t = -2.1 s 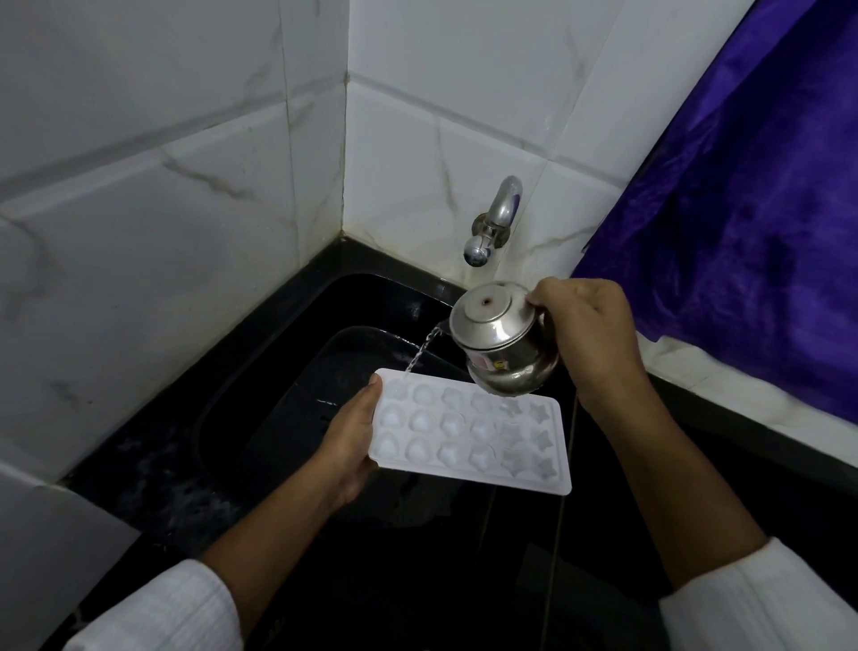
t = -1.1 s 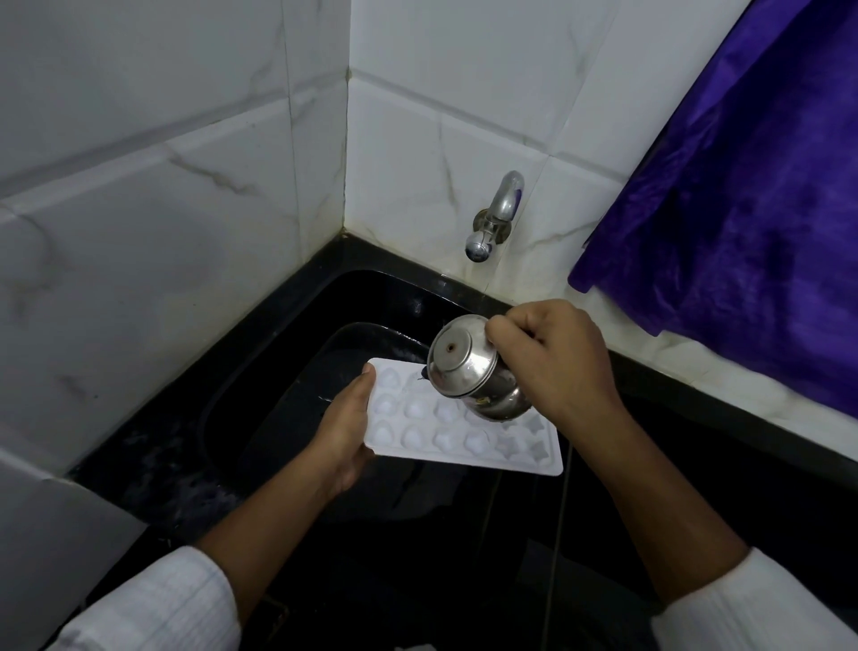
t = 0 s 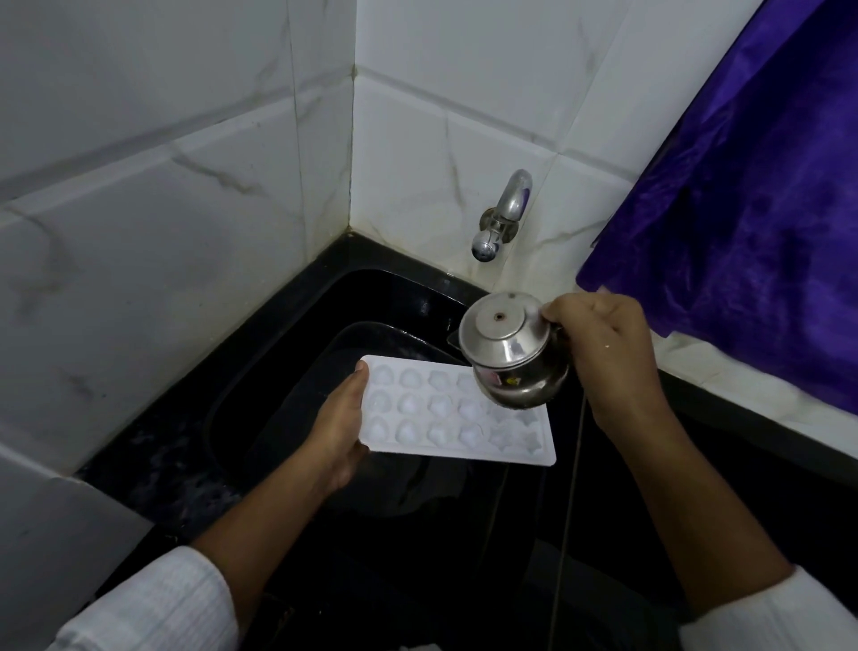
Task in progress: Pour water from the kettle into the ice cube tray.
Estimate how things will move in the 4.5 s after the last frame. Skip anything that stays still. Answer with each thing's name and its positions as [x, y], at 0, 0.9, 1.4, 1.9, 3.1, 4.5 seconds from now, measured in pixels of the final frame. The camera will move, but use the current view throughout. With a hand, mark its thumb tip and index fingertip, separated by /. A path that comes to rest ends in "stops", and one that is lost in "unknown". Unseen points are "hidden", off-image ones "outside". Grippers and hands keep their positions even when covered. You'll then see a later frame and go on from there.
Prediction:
small steel kettle: [512, 349] [508, 354] [534, 347] [527, 365] [555, 368] [583, 376]
right hand: [544, 305]/[558, 347] [527, 310]/[545, 351] [567, 303]/[580, 344] [549, 320]/[563, 363] [579, 325]/[593, 368] [609, 337]/[622, 378]

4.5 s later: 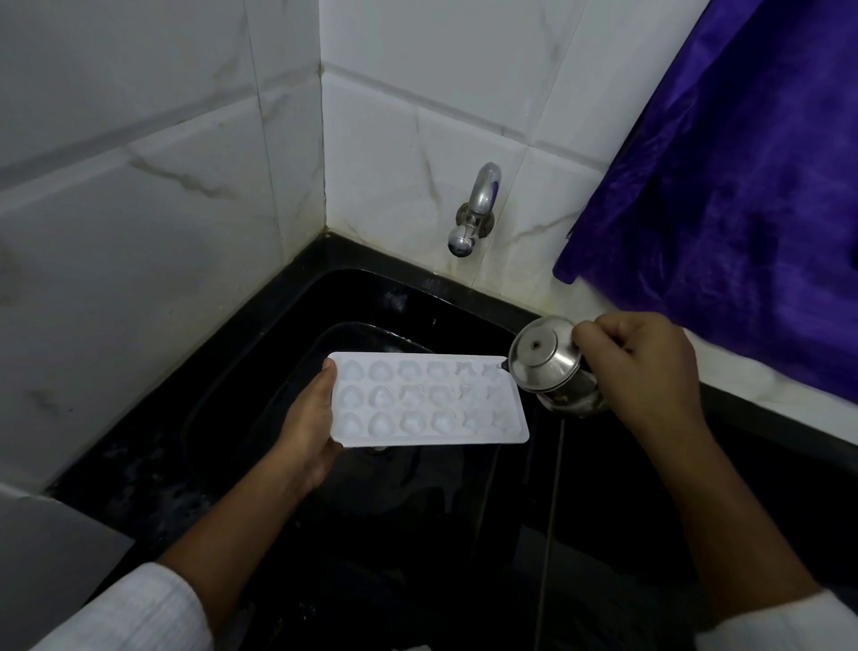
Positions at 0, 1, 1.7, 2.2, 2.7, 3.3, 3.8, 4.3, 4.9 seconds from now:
small steel kettle: [556, 366] [596, 339] [567, 370] [590, 356] [584, 388] [571, 403] [587, 392] [572, 388] [538, 391]
white ice cube tray: [426, 400] [419, 400] [415, 398] [412, 397] [405, 397] stops
left hand: [329, 361]/[368, 372] [322, 362]/[361, 373] [316, 360]/[355, 371] [311, 359]/[351, 369] [305, 360]/[346, 369] [301, 359]/[342, 369] stops
right hand: [580, 326]/[594, 367] [648, 301]/[646, 337] [590, 329]/[603, 370] [633, 315]/[627, 344] [618, 341]/[621, 375] [577, 352]/[604, 395] [605, 339]/[628, 378] [591, 334]/[601, 366] [544, 338]/[568, 382]

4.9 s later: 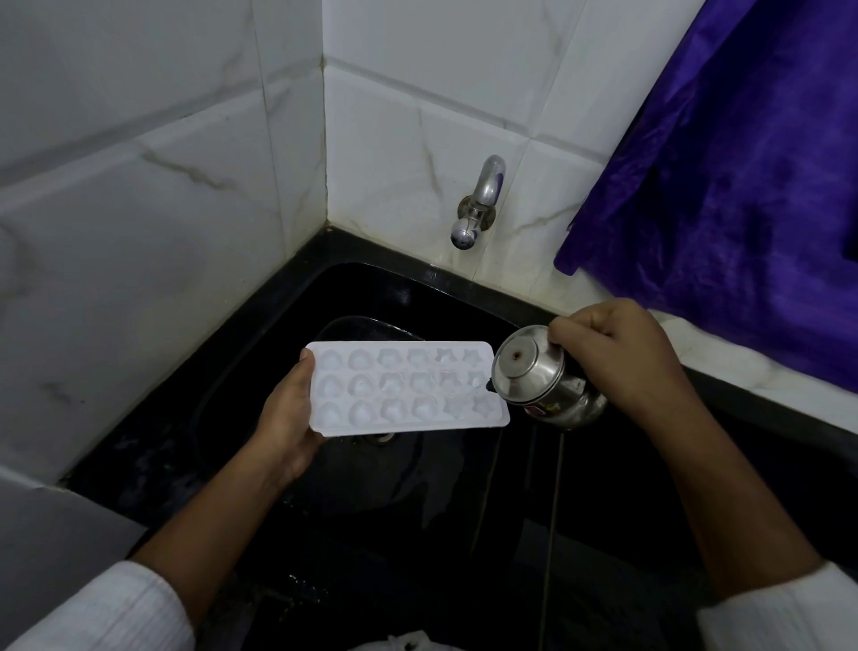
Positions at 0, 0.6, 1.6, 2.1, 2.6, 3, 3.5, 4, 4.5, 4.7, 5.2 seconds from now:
small steel kettle: [546, 376] [566, 369] [518, 383] [531, 372] [500, 375] [485, 377] [500, 359] [470, 370] [474, 365] [483, 358] [454, 359]
white ice cube tray: [408, 388] [405, 392] [410, 396] [404, 399] [411, 397] [415, 397] [415, 395] [424, 392] [429, 393] stops
left hand: [307, 350]/[346, 360] [304, 355]/[344, 364] [307, 358]/[347, 367] [302, 361]/[342, 369] [309, 360]/[349, 369] [316, 361]/[355, 372] [316, 361]/[355, 371] [323, 358]/[363, 366] stops
right hand: [550, 325]/[575, 366] [585, 314]/[609, 355] [523, 331]/[551, 371] [547, 317]/[574, 362] [508, 324]/[535, 365] [489, 325]/[519, 364] [517, 304]/[550, 346] [474, 321]/[505, 358] [478, 314]/[506, 350] [496, 302]/[525, 345] [460, 309]/[490, 346]

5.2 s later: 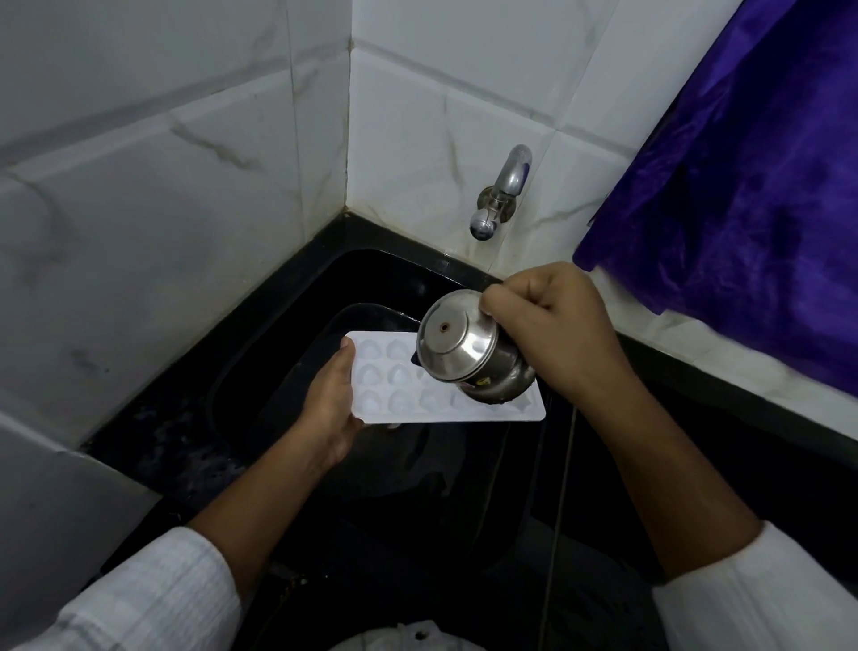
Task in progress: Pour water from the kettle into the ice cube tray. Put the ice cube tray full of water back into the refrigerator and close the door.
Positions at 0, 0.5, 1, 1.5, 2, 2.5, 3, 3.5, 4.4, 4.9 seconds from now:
small steel kettle: [473, 346] [449, 353] [465, 343] [554, 354] [629, 390] [623, 403] stops
white ice cube tray: [445, 377] [447, 374] [445, 376] [438, 382] [457, 380] [470, 378] [476, 385] [438, 388] [347, 473] [292, 644]
left hand: [345, 340]/[384, 353] [358, 336]/[385, 351] [345, 339]/[382, 352] [343, 339]/[376, 349] [373, 330]/[411, 349] [393, 323]/[422, 341] [392, 333]/[425, 352] [343, 352]/[382, 364] [159, 508]/[249, 484] outside
right hand: [483, 296]/[511, 335] [455, 303]/[493, 342] [479, 290]/[505, 331] [604, 326]/[599, 342] [676, 395]/[675, 408] [647, 424]/[636, 435] [609, 387]/[607, 386] [525, 377]/[508, 363] [445, 429]/[429, 416] [400, 524]/[381, 515]

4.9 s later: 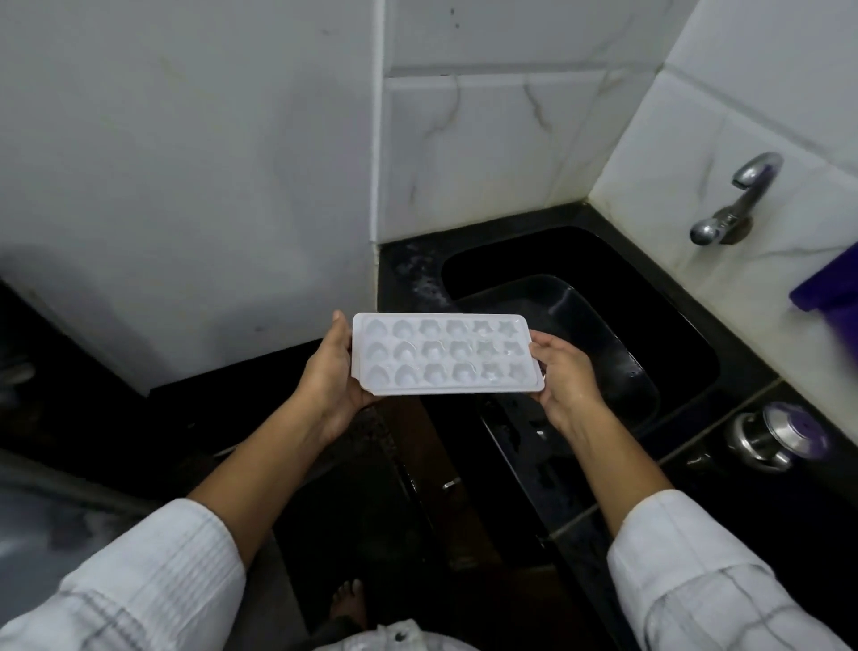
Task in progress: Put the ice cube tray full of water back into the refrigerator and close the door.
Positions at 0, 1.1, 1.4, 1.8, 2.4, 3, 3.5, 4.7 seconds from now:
white ice cube tray: [445, 353] outside outside outside hidden hidden hidden hidden
left hand: [335, 314]/[387, 330] outside outside unknown
right hand: [528, 350]/[520, 338] [305, 559]/[284, 556] outside outside unknown

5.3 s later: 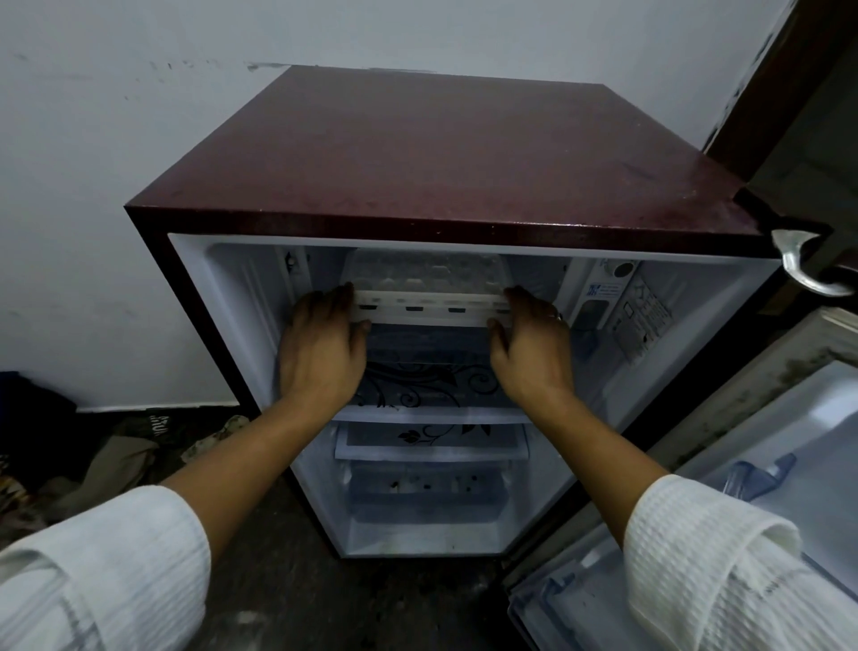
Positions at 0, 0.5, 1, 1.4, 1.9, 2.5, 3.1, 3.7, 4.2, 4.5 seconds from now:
refrigerator door: [744, 490] [744, 490] [744, 490] [744, 490] [744, 490] [744, 490] [744, 490] outside outside outside
left hand: [359, 324]/[343, 295] [399, 322]/[351, 282] [411, 324]/[356, 265] [408, 360]/[363, 301] [436, 517]/[412, 428] outside unknown
right hand: [494, 322]/[511, 294] [473, 314]/[510, 280] [469, 310]/[506, 271] [472, 347]/[506, 309] [514, 528]/[550, 489] outside unknown

